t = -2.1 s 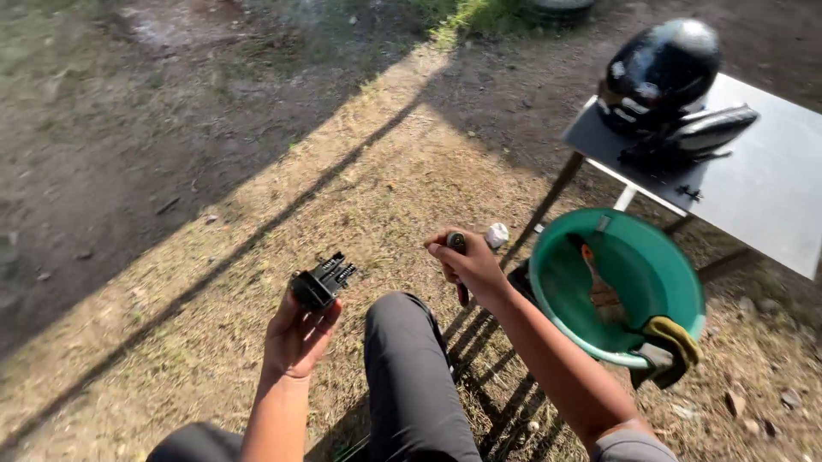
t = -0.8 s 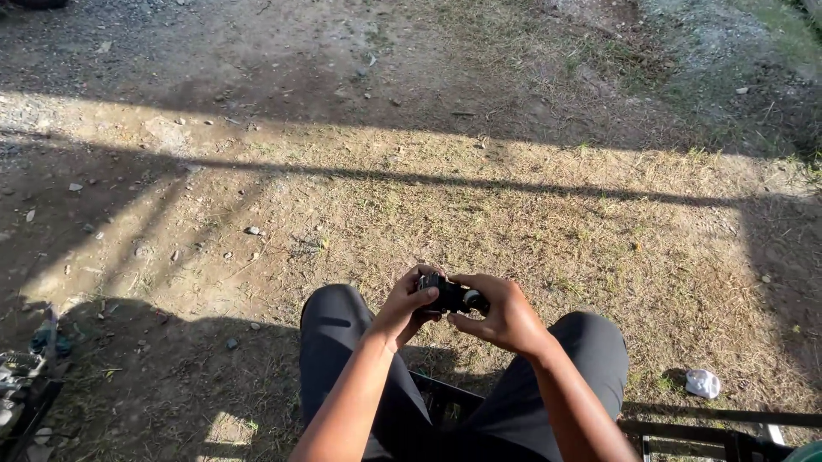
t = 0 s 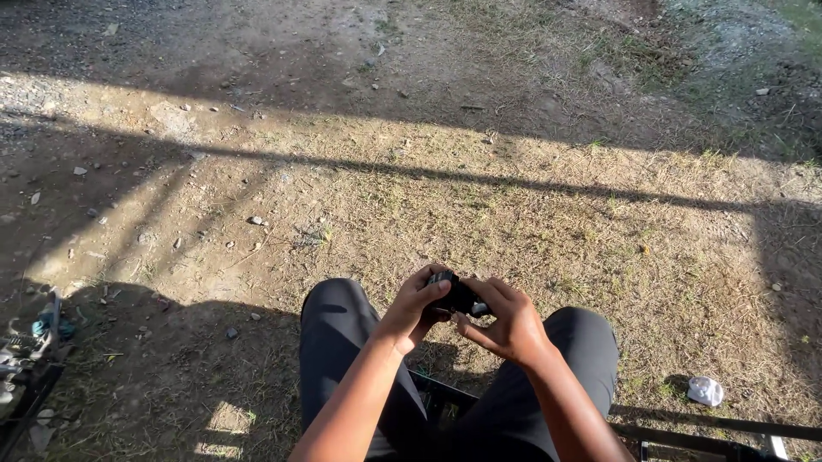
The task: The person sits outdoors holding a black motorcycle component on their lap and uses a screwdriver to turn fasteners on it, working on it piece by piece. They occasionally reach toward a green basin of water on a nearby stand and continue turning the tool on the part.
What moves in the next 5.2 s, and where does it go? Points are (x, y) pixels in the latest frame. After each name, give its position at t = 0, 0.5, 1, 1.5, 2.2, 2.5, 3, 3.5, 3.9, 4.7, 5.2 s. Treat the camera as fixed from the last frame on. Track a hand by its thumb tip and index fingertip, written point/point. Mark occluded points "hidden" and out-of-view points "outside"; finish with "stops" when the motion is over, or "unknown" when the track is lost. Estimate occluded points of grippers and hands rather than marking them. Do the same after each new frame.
black motorcycle ignition lock housing: (451, 293) (456, 282) (462, 284) (465, 287) (471, 298) (471, 299) (465, 297) (467, 279) (466, 273) stops
ratchet driver with red and black handle: (480, 308) (501, 297) (508, 303) (515, 303) (520, 307) (521, 310) (513, 306) (515, 293) (510, 297) (516, 312) (517, 285)
left hand: (445, 283)/(450, 276) (461, 292)/(463, 266) (471, 298)/(471, 275) (476, 307)/(477, 274) (480, 334)/(483, 276) (480, 334)/(483, 279) (469, 327)/(479, 281) (466, 271)/(473, 284) (464, 254)/(473, 276) (455, 251)/(474, 292) (449, 250)/(466, 274)
right hand: (459, 320)/(465, 279) (477, 302)/(484, 280) (488, 302)/(491, 287) (487, 309)/(494, 290) (487, 327)/(489, 277) (488, 325)/(494, 283) (480, 319)/(480, 282) (488, 292)/(486, 281) (487, 281)/(493, 299) (496, 257)/(504, 293) (489, 283)/(492, 278)

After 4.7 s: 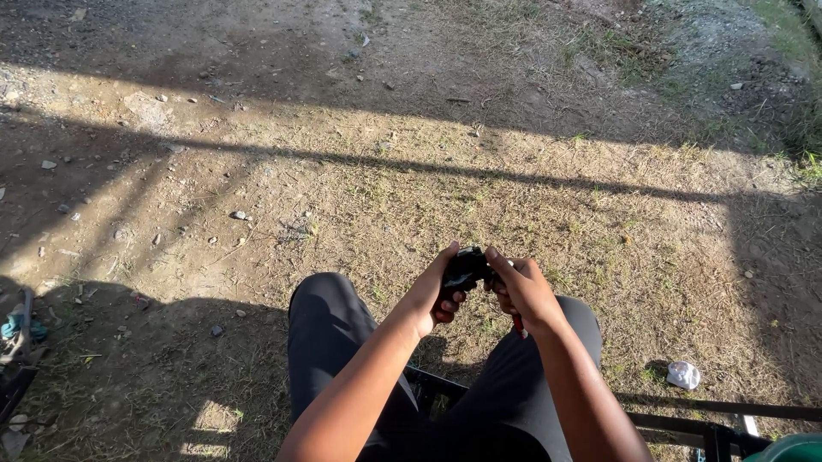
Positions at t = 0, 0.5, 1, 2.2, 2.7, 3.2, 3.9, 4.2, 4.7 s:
black motorcycle ignition lock housing: (465, 271) (462, 265) (463, 266) (453, 277) (456, 276) (454, 275) (451, 271) (451, 262) (499, 249)
ratchet driver with red and black handle: (514, 305) (515, 278) (517, 286) (498, 341) (491, 353) (488, 352) (524, 332) (469, 324) (444, 288)
left hand: (452, 245)/(471, 286) (446, 244)/(464, 268) (447, 248)/(462, 275) (427, 264)/(463, 250) (427, 272)/(460, 245) (428, 273)/(460, 245) (429, 276)/(454, 237) (459, 289)/(466, 237) (500, 279)/(509, 230)
right hand: (493, 250)/(502, 287) (487, 277)/(490, 272) (491, 279)/(492, 274) (459, 331)/(468, 297) (456, 335)/(466, 303) (455, 333)/(466, 303) (499, 309)/(491, 300) (489, 264)/(483, 277) (461, 256)/(456, 224)

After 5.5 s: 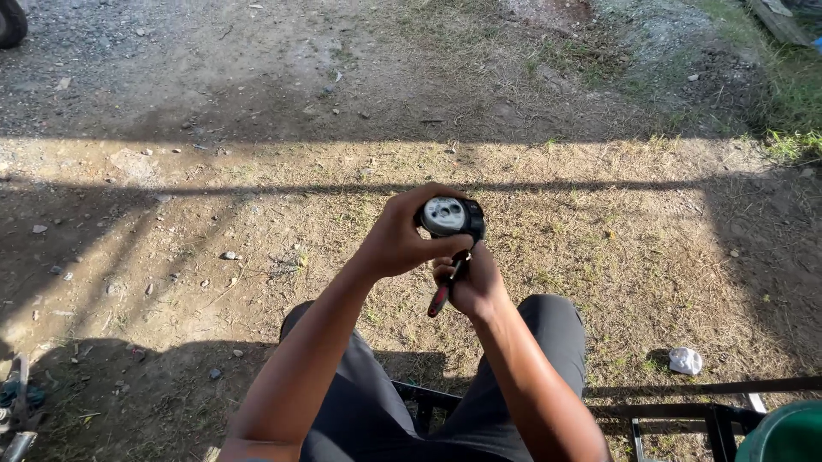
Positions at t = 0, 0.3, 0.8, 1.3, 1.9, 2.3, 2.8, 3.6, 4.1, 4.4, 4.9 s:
black motorcycle ignition lock housing: (451, 218) (481, 230) (641, 331) (691, 370) (627, 324) (544, 291) (402, 286) (363, 277) (388, 278) (393, 284) (402, 279)
ratchet driver with red and black handle: (447, 285) (531, 302) (796, 437) outside outside (659, 388) (470, 284) (452, 303) (472, 323) (465, 345) (474, 328)
left hand: (468, 253)/(466, 212) (459, 217)/(476, 205) (630, 303)/(643, 312) (690, 343)/(700, 354) (618, 298)/(626, 310) (525, 263)/(546, 269) (373, 279)/(407, 261) (329, 283)/(370, 272) (354, 277)/(400, 268) (373, 273)/(410, 281) (377, 274)/(417, 276)
right hand: (467, 233)/(446, 237) (554, 247)/(549, 266) (807, 379)/(804, 403) outside outside (662, 370)/(668, 345) (468, 264)/(467, 254) (454, 265)/(452, 266) (494, 272)/(489, 282) (487, 294)/(484, 308) (479, 295)/(481, 296)

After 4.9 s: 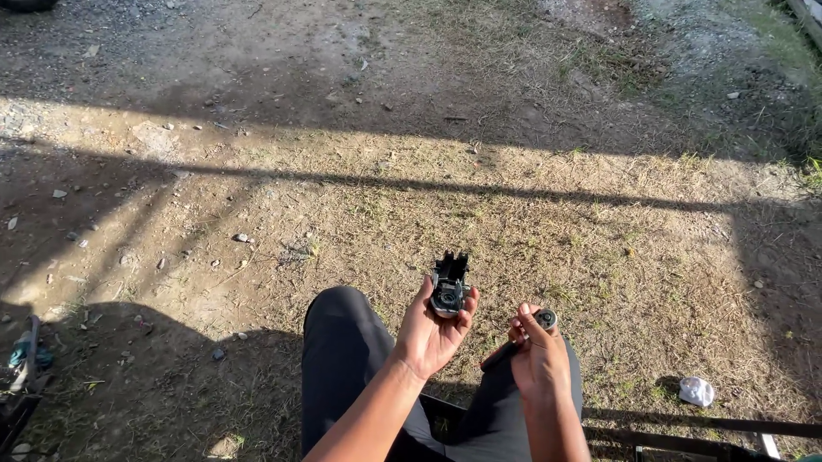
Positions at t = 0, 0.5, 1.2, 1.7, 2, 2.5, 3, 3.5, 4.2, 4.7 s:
black motorcycle ignition lock housing: (448, 286) (456, 307) (460, 342) (459, 338) (454, 332) (437, 317) (443, 326) (453, 335) stops
ratchet driver with red and black handle: (518, 343) (519, 334) (532, 316) (505, 317) (538, 327) (520, 319) (511, 329) (501, 336) (499, 330) (495, 325)
small screwdriver bit: hidden (506, 304) (498, 307) (475, 310) (469, 305) (450, 290) (461, 298) (477, 309) (479, 315) (474, 308)
left hand: (423, 279)/(464, 284) (438, 284)/(470, 276) (467, 327)/(480, 319) (468, 319)/(473, 311) (459, 310)/(464, 305) (443, 296)/(446, 293) (450, 304)/(453, 298) (464, 315)/(468, 307) (470, 321)/(471, 319) (464, 317)/(466, 314)
right hand: (526, 310)/(527, 310) (528, 312)/(529, 293) (506, 300)/(508, 303) (476, 317)/(485, 308) (533, 297)/(547, 281) (524, 282)/(512, 286) (520, 302)/(499, 297) (510, 307)/(499, 312) (505, 309)/(497, 313) (498, 304)/(489, 310)

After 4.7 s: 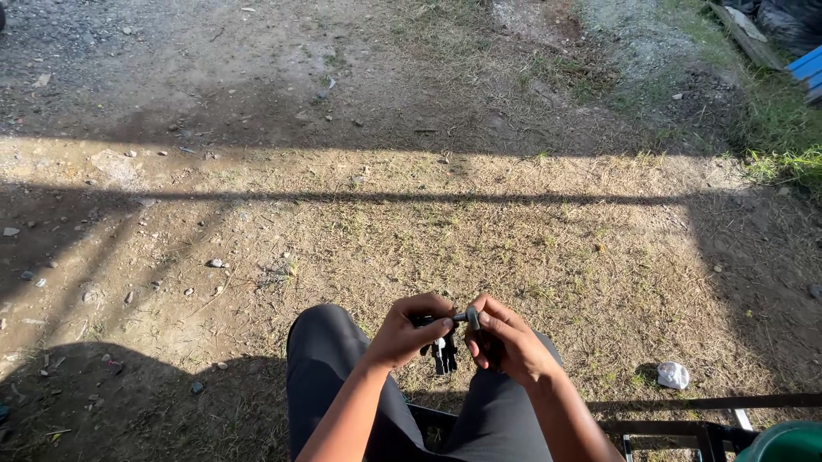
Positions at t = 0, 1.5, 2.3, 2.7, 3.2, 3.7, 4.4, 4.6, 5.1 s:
black motorcycle ignition lock housing: (441, 350) (439, 309) (400, 244) (389, 246) (394, 257) (397, 254) (400, 252) stops
ratchet driver with red and black handle: (480, 332) (487, 315) (450, 244) (444, 234) (429, 245) (431, 246) (432, 248) stops
small screwdriver bit: (459, 317) (460, 284) (434, 221) (427, 222) (416, 246) (418, 248) stops
left hand: (450, 327)/(452, 324) (454, 294)/(449, 286) (388, 232)/(403, 229) (378, 221)/(403, 235) (378, 230)/(405, 247) (379, 228)/(402, 240) (383, 226)/(405, 238) (385, 226)/(405, 240) (393, 230)/(405, 244)
right hand: (482, 311)/(474, 318) (480, 286)/(464, 284) (454, 223)/(444, 226) (440, 224)/(431, 223) (428, 245)/(422, 243) (426, 248)/(425, 245) (424, 249)/(425, 246) (423, 251)/(425, 247) (429, 249)/(425, 253)

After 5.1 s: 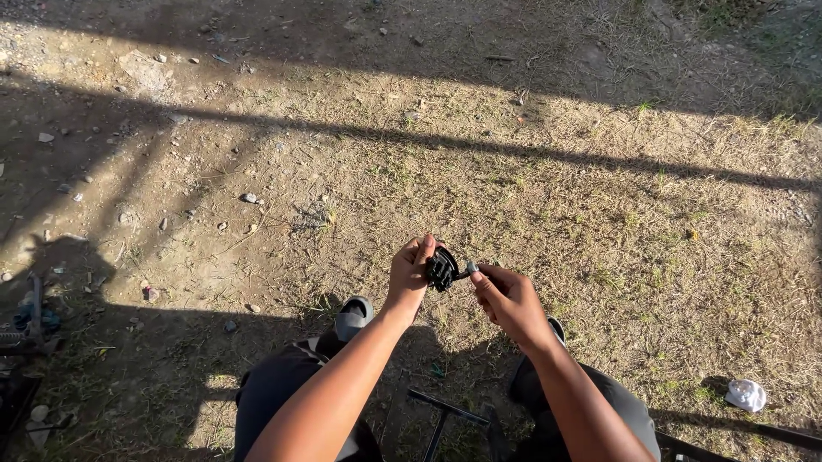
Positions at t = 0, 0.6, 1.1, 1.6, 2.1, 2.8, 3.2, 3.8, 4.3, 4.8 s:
black motorcycle ignition lock housing: (441, 268) (441, 276) (432, 274) (438, 274) (427, 286) (440, 272) (437, 269) (443, 271) stops
ratchet driver with red and black handle: (480, 278) (478, 298) (469, 290) (475, 312) (461, 301) (472, 324) (472, 291) (480, 311) (484, 310) (479, 287)
small screwdriver bit: (461, 275) (459, 278) (449, 286) (447, 294) (445, 301) (458, 288) (459, 285) (460, 281) stops
left hand: (428, 238)/(442, 255) (432, 246)/(436, 254) (426, 234)/(435, 264) (445, 250)/(436, 248) (432, 250)/(443, 271) (437, 241)/(427, 258) (429, 237)/(424, 263) (435, 241)/(431, 265) stops
right hand: (474, 276)/(467, 273) (470, 275)/(463, 294) (457, 292)/(468, 302) (472, 275)/(464, 295) (453, 306)/(453, 302) (449, 303)/(453, 296) (457, 280)/(457, 293) (480, 271)/(466, 283) (461, 282)/(459, 271) (462, 283)/(458, 267)

